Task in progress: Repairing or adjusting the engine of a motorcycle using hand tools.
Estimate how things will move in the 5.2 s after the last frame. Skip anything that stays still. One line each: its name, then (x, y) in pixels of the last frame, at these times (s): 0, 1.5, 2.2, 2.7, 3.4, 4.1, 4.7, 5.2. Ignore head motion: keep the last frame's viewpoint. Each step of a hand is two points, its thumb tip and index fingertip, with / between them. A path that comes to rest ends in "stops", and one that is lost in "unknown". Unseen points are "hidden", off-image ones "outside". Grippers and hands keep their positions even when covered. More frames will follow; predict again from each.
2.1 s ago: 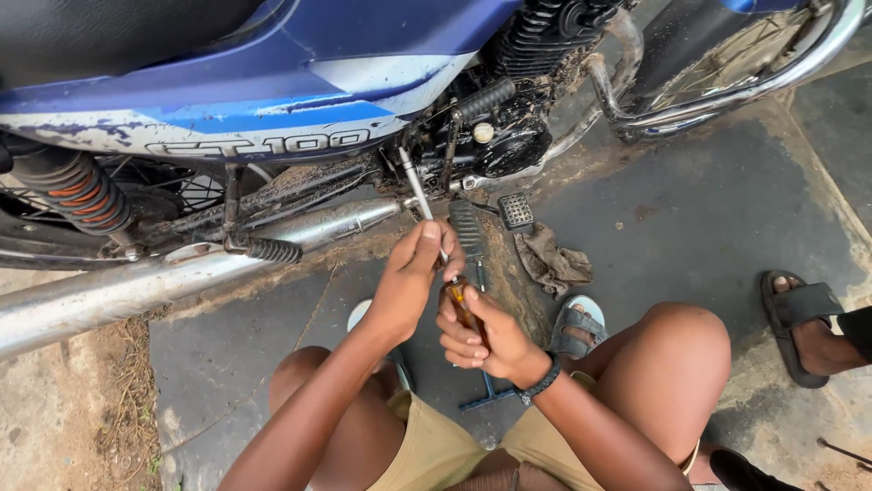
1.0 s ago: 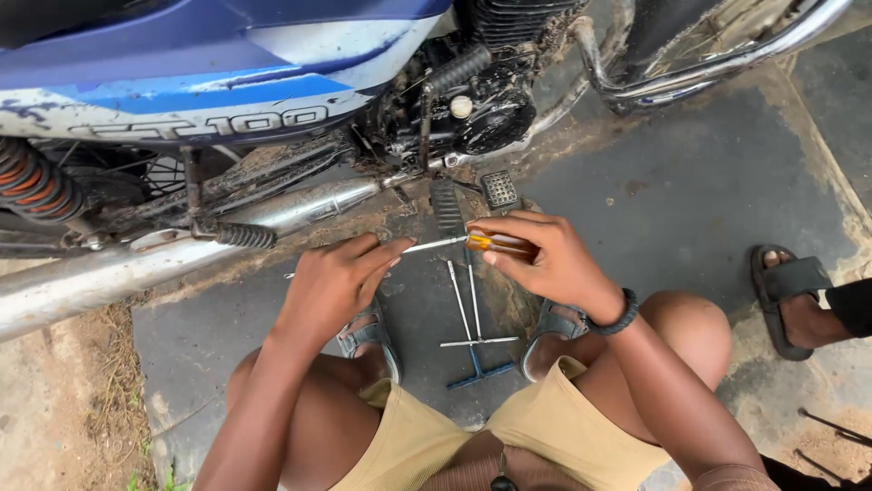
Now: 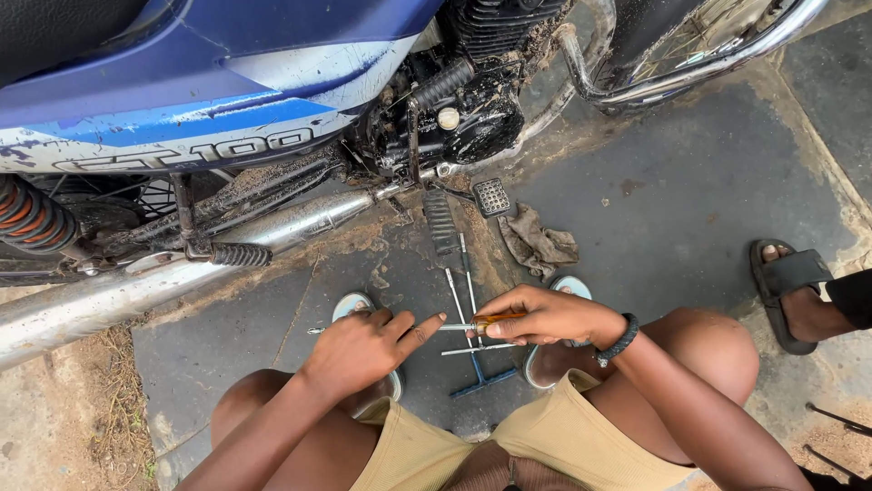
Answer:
screwdriver with amber handle: (461, 326) (446, 312) (432, 256) (373, 236) (371, 236) (371, 231) (366, 229) (360, 240)
left hand: (391, 344)/(437, 314) (416, 323)/(423, 304) (364, 214)/(325, 166) (348, 168)/(356, 152) (349, 169)/(355, 151) (348, 162)/(356, 146) (355, 192)/(374, 186) (345, 188)/(359, 198)
right hand: (488, 334)/(474, 334) (467, 332)/(460, 314) (446, 289)/(423, 290) (387, 259)/(359, 268) (388, 255)/(360, 265) (388, 249)/(360, 259) (375, 246)/(363, 261) (394, 267)/(368, 269)

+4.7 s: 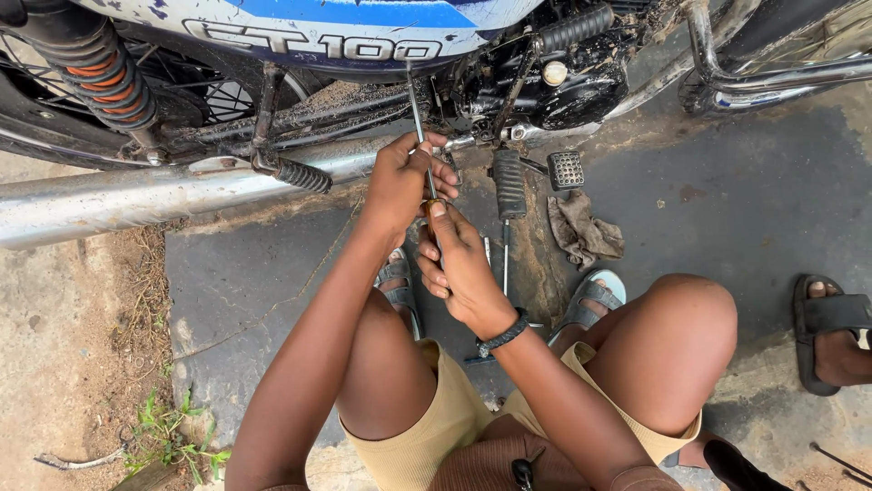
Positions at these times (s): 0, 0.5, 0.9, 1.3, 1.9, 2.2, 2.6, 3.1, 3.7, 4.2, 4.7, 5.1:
screwdriver with amber handle: (431, 184) (425, 193) (427, 192) (431, 188) (434, 189) (446, 204) (449, 225) (454, 263) (464, 272) (439, 194) (443, 179) (434, 173)
small metal screw: hidden hidden hidden hidden hidden hidden hidden (400, 199) (424, 208) (417, 197) (411, 186) (408, 191)
left hand: (427, 143)/(446, 142) (419, 136)/(431, 150) (424, 151)/(443, 149) (427, 151)/(444, 139) (427, 154)/(438, 141) (422, 145)/(436, 146) (398, 144)/(412, 160) (404, 197)/(399, 218) (427, 212)/(422, 210) (417, 202)/(410, 195) (404, 195)/(399, 189) (402, 198)/(396, 193)
right hand: (440, 204)/(422, 217) (456, 229)/(432, 225) (447, 219)/(432, 224) (438, 208)/(423, 197) (432, 213)/(427, 186) (445, 246)/(449, 200) (454, 267)/(452, 247) (462, 299)/(468, 284) (459, 309)/(458, 291) (436, 212)/(429, 214) (438, 198)/(433, 204) (430, 193)/(423, 196)

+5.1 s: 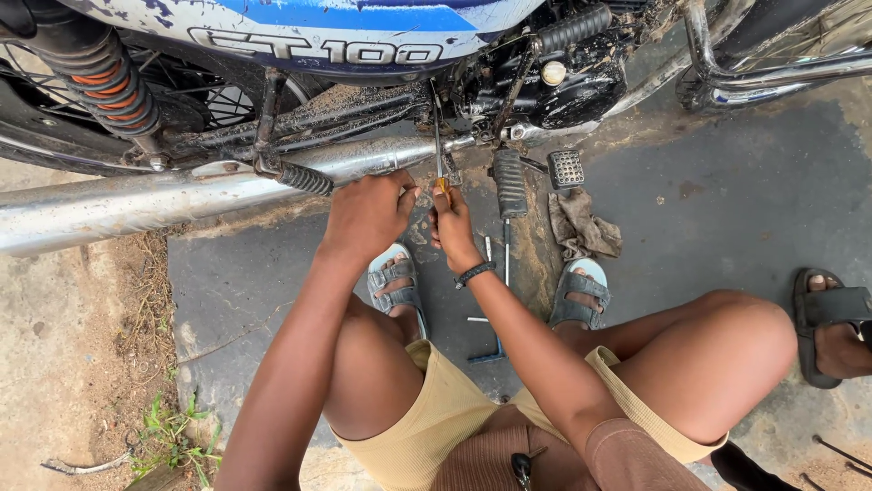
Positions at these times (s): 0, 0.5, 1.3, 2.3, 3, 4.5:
screwdriver with amber handle: (440, 169) (440, 165) (451, 175) (454, 168) (454, 186) (491, 224)
small metal screw: (418, 187) (409, 192) hidden hidden hidden (403, 202)
left hand: (413, 193)/(406, 188) (406, 195)/(398, 192) (403, 197)/(396, 194) (404, 203)/(397, 197) stops
right hand: (437, 189)/(430, 193) (436, 185)/(429, 192) (450, 197)/(440, 197) (448, 189)/(444, 196) (457, 208)/(449, 215) (531, 258)/(519, 222)

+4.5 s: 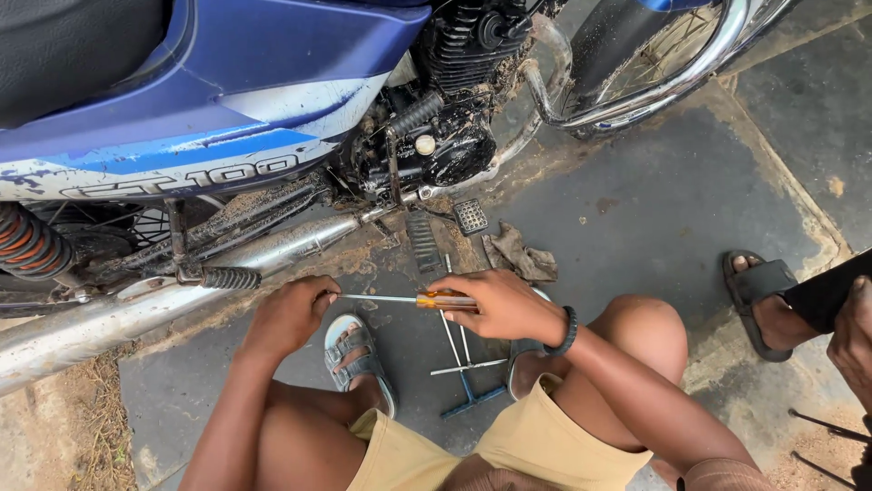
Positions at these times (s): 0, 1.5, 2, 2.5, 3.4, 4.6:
screwdriver with amber handle: (409, 300) (495, 156) (479, 154) (472, 161) (549, 142) (554, 133)
small metal screw: (335, 295) (306, 290) (308, 296) (309, 295) (348, 274) hidden
left hand: (333, 301)/(338, 293) (312, 294)/(317, 282) (310, 299)/(316, 285) (314, 301)/(319, 289) (352, 282)/(356, 269) (373, 322)/(370, 291)
right hand: (451, 322)/(434, 292) (479, 184)/(478, 183) (472, 180)/(481, 187) (468, 196)/(470, 195) (553, 174)/(554, 155) (566, 167)/(569, 126)

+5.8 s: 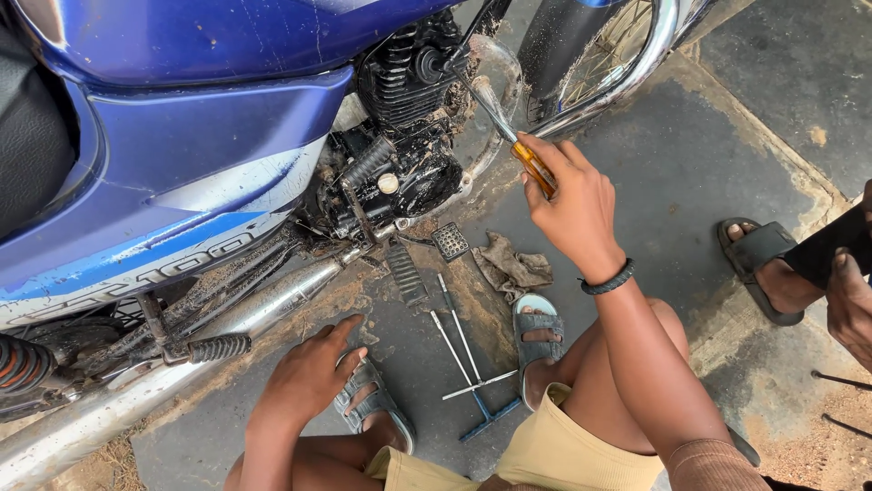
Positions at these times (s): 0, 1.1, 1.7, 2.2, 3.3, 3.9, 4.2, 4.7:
screwdriver with amber handle: (512, 139) (522, 139) (532, 133) (527, 132) (483, 170) (456, 170) (456, 171) (531, 102)
kick-start lever with ribbed rubber grip: (350, 177) (350, 177) (350, 177) (350, 177) (350, 177) (388, 215) (403, 231) (366, 260)
left hand: (364, 351)/(356, 317) (367, 350)/(362, 313) (368, 348)/(362, 314) (368, 348)/(361, 316) (365, 332)/(359, 298) (397, 203)/(361, 151) (423, 240)/(408, 208) (352, 301)/(353, 285)
right hand: (525, 180)/(520, 136) (541, 173)/(540, 144) (551, 170)/(550, 145) (547, 169)/(549, 144) (519, 201)/(512, 167) (489, 197)/(479, 165) (492, 198)/(481, 165) (532, 167)/(544, 121)

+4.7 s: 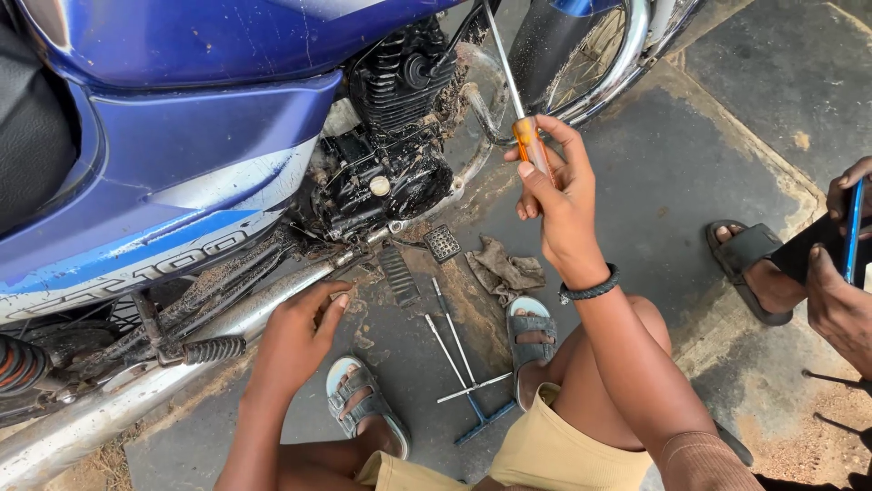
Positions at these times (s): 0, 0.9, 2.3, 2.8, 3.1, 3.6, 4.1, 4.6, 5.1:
screwdriver with amber handle: (518, 106) (519, 132) (442, 181) (414, 226) (403, 235) (395, 235) (409, 261) (439, 308) (424, 290)
kick-start lever with ribbed rubber grip: (359, 261) (296, 312) (302, 338) hidden hidden hidden hidden hidden hidden
left hand: (346, 301)/(347, 286) (282, 268)/(285, 263) (315, 276)/(327, 266) (357, 276)/(361, 260) (359, 283)/(362, 266) (356, 282)/(359, 263) (352, 271)/(355, 254) (364, 280)/(366, 262) (358, 259)/(358, 246)
right hand: (519, 168)/(530, 125) (532, 156)/(524, 135) (466, 210)/(473, 168) (456, 259)/(447, 216) (464, 263)/(454, 222) (457, 249)/(446, 222) (461, 292)/(465, 266) (488, 342)/(494, 319) (486, 396)/(473, 377)

